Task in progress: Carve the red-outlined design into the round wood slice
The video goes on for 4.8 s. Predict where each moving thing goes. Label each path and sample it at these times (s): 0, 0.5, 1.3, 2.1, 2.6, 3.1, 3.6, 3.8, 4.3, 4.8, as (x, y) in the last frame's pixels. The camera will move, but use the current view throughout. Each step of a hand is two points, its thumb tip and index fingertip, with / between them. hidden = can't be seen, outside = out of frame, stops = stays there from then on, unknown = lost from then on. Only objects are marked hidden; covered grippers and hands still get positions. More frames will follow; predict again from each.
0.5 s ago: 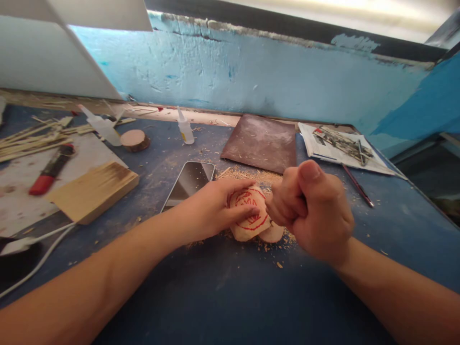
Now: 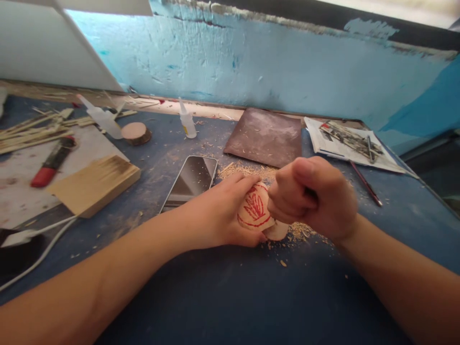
wood-handled carving tool: (291, 214) (293, 213) (284, 217) (284, 218) (284, 218) hidden hidden hidden (279, 220) (282, 216)
left hand: (264, 238)/(269, 195) (262, 237)/(267, 182) (263, 237)/(268, 195) (261, 237)/(266, 188) (260, 235)/(266, 200) (261, 235)/(266, 192) (261, 232)/(269, 195) (264, 234)/(268, 187) (261, 237)/(266, 194) (262, 236)/(265, 184)
right hand: (290, 153)/(321, 207) (358, 112)/(365, 197) (328, 131)/(323, 202) (284, 182)/(309, 222) (293, 157)/(312, 206) (267, 208)/(301, 242) (299, 158)/(313, 212) (255, 215)/(295, 239) (302, 150)/(315, 197) (338, 153)/(337, 212)

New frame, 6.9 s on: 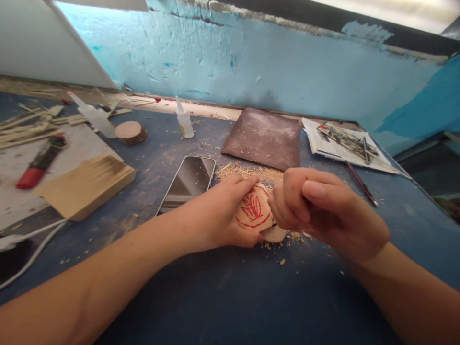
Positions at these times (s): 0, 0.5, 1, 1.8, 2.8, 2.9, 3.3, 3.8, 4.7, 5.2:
wood-handled carving tool: (274, 225) (285, 217) (285, 216) (284, 218) (277, 221) (280, 219) (281, 219) (282, 219) (279, 219) (283, 217)
right hand: (296, 182)/(318, 224) (359, 122)/(351, 199) (354, 135)/(344, 207) (344, 145)/(343, 211) (312, 154)/(318, 219) (325, 147)/(328, 211) (338, 156)/(332, 220) (311, 144)/(324, 201) (317, 149)/(317, 214) (325, 149)/(323, 214)

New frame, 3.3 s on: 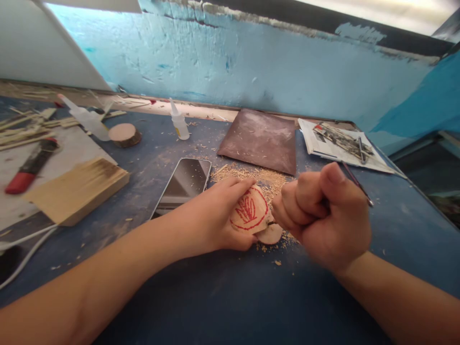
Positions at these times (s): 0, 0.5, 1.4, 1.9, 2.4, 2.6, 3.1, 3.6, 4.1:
wood-handled carving tool: (273, 222) (275, 223) (271, 223) (275, 220) (289, 212) (284, 215) (277, 222) (278, 214) hidden
left hand: (253, 240)/(259, 189) (249, 239)/(260, 185) (260, 233)/(268, 189) (257, 233)/(271, 192) (254, 231)/(269, 186) (255, 231)/(268, 188) (255, 231)/(273, 197) (255, 232)/(267, 203) (256, 226)/(268, 193)
right hand: (326, 160)/(325, 222) (302, 147)/(317, 203) (307, 152)/(310, 217) (314, 152)/(315, 217) (371, 109)/(354, 191) (348, 126)/(337, 202) (303, 160)/(303, 219) (335, 135)/(331, 208) (270, 187)/(301, 237)

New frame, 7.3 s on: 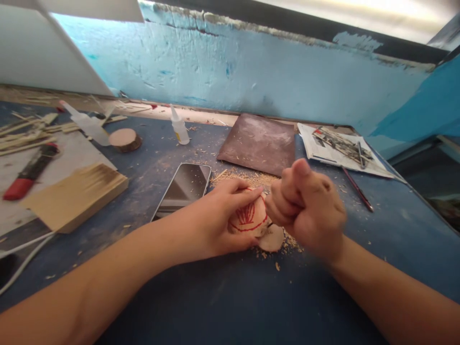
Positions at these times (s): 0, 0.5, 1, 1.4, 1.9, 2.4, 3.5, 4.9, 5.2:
wood-handled carving tool: (270, 225) (272, 225) (277, 218) (275, 220) (300, 219) (302, 222) (274, 216) hidden hidden
left hand: (257, 240)/(268, 209) (258, 239)/(269, 209) (256, 239)/(269, 201) (255, 240)/(267, 212) (260, 238)/(269, 214) (259, 237)/(269, 214) (257, 239)/(272, 206) (256, 242)/(266, 221) (256, 243)/(259, 227)
right hand: (303, 162)/(309, 215) (320, 163)/(315, 220) (304, 137)/(312, 188) (313, 156)/(317, 214) (299, 160)/(303, 217) (283, 174)/(297, 226) (291, 137)/(299, 189) (291, 173)/(306, 235) (291, 183)/(306, 245)

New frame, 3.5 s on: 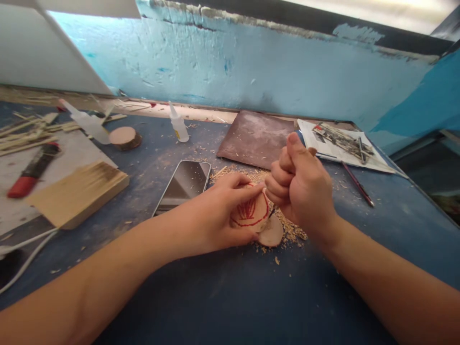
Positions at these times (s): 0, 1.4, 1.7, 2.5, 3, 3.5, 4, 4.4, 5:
wood-handled carving tool: (273, 211) hidden hidden (297, 228) (296, 228) (261, 230) (261, 231) (258, 232) (253, 230)
left hand: (257, 235)/(271, 203) (256, 238)/(266, 217) (256, 239)/(259, 224) (261, 238)/(261, 210) (262, 236)/(261, 196) (262, 239)/(261, 193) (257, 238)/(261, 203) stops
right hand: (289, 131)/(298, 184) (288, 164)/(304, 229) (287, 175)/(304, 238) (275, 201)/(285, 248) (286, 201)/(287, 249) (302, 163)/(310, 226) (276, 159)/(293, 209) (288, 173)/(295, 228) (288, 188)/(297, 241)

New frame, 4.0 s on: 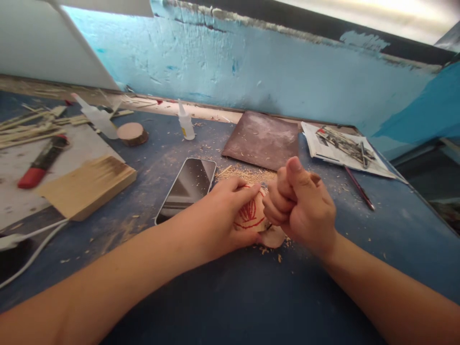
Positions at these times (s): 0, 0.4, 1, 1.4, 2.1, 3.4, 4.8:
round wood slice with red design: (249, 212) (251, 210) (252, 210) (252, 211) (249, 209) (253, 209) (255, 203)
wood-handled carving tool: (270, 226) (268, 226) (264, 224) (265, 226) (270, 225) (273, 217) (293, 221)
right hand: (288, 157)/(299, 206) (303, 170)/(303, 225) (302, 184)/(304, 237) (298, 160)/(304, 219) (283, 170)/(297, 214) (335, 120)/(317, 196) (301, 224)/(327, 232)

